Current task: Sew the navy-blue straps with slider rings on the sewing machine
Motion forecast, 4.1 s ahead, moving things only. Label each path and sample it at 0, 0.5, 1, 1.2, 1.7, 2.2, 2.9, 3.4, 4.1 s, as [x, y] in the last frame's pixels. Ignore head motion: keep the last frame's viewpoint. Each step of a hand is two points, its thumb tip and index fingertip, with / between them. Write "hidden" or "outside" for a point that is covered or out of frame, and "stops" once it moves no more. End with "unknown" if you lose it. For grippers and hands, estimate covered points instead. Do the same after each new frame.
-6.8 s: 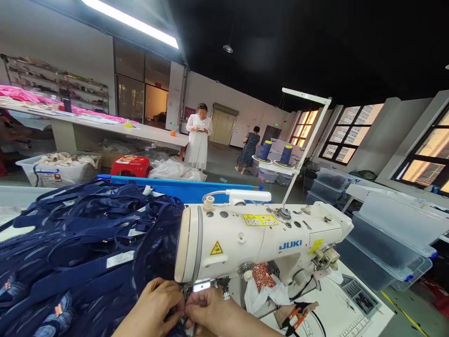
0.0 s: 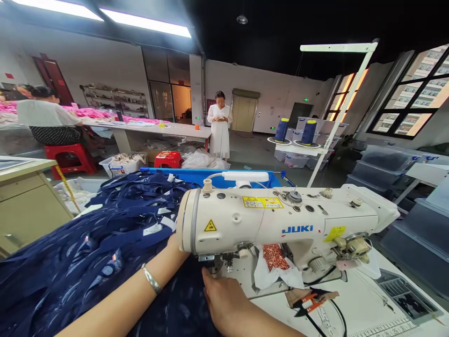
navy-blue lace garment with straps: [184, 290] [188, 297] [187, 297] [187, 298] [188, 301] [200, 301] [203, 303] [202, 302] [200, 300]
right hand: [211, 296]/[203, 268] [217, 294]/[206, 265] [215, 288]/[210, 264] [216, 289]/[210, 266] [213, 286]/[207, 275] unknown

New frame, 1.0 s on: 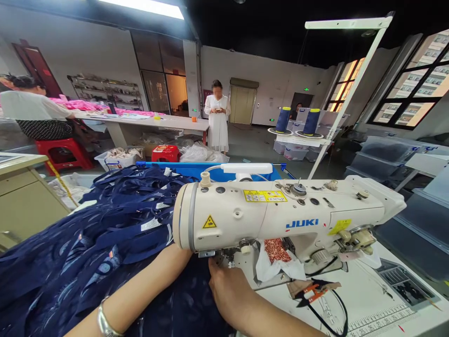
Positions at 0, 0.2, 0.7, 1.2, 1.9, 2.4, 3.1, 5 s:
navy-blue lace garment with straps: [188, 292] [188, 293] [189, 296] [201, 296] [204, 297] [203, 296] stops
left hand: [188, 234]/[204, 234] [190, 239]/[205, 240] [187, 266]/[206, 260] [186, 268]/[203, 261] [182, 265]/[205, 259] [182, 264]/[207, 259] [182, 264]/[206, 260] [187, 264]/[205, 262]
right hand: [216, 282]/[210, 259] [217, 283]/[211, 261] [214, 281]/[207, 270] unknown

